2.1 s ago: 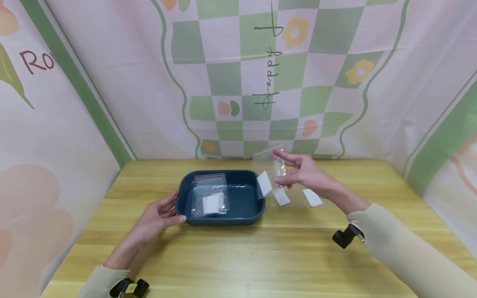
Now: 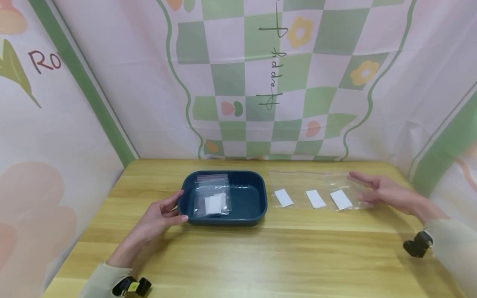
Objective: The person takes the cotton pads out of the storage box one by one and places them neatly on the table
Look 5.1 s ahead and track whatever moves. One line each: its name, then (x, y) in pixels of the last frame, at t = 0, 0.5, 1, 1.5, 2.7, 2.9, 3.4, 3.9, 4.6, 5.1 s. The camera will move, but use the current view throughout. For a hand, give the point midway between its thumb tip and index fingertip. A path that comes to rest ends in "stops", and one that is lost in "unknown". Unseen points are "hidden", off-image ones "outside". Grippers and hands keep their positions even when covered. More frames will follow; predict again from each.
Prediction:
right hand: (364, 184) (365, 188) (364, 186) (364, 187) (365, 188) (366, 188) (369, 188) (358, 180) (307, 176) (279, 177)

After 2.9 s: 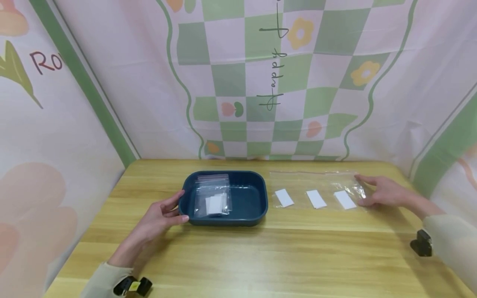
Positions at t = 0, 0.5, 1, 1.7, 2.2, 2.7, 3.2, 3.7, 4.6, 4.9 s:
right hand: (366, 188) (369, 188) (359, 180) (308, 176) (279, 177) (255, 178) (244, 185) (237, 191) (232, 193) (224, 192)

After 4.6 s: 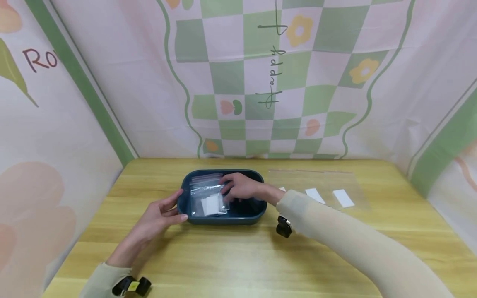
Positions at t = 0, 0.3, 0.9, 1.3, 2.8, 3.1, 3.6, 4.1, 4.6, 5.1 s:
clear zip bag with white cotton pad: (209, 196) (209, 197) (207, 198) (207, 198) (224, 184) (230, 181) (242, 187) (263, 194) (293, 216) (291, 227)
right hand: (231, 192) (223, 191) (219, 193) (218, 194) (238, 174) (245, 172) (258, 177) (282, 187) (312, 206) (308, 218)

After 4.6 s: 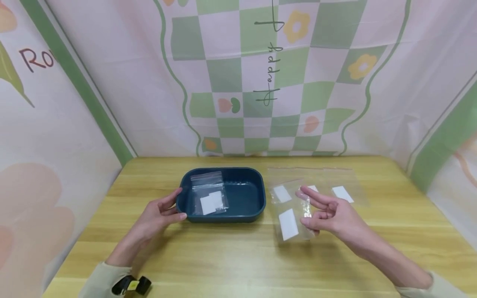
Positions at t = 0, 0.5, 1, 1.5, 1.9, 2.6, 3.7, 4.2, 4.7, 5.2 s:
clear zip bag with white cotton pad: (291, 213) (290, 224) (292, 230) stops
right hand: (311, 203) (307, 215) (312, 222) (314, 224) (315, 223) (315, 224) (316, 226) (312, 231) (313, 233) (313, 215)

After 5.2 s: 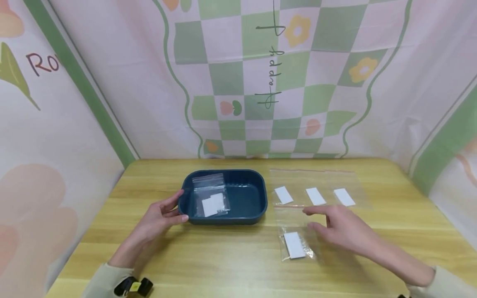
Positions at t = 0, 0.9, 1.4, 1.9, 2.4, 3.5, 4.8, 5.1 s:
right hand: (315, 217) (260, 180) (238, 183) (232, 189) (231, 193) (230, 196) (223, 193) (222, 193)

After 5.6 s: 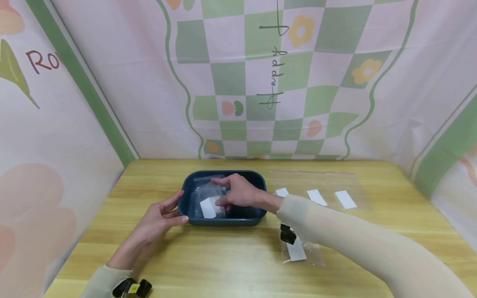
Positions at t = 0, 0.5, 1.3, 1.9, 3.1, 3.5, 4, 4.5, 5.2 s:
clear zip bag with white cotton pad: (210, 199) (215, 197) (240, 187) (271, 192) (326, 233) (333, 237) stops
right hand: (223, 191) (226, 185) (254, 179) (285, 186) (344, 222) (352, 227) (354, 231) (353, 233) (354, 235)

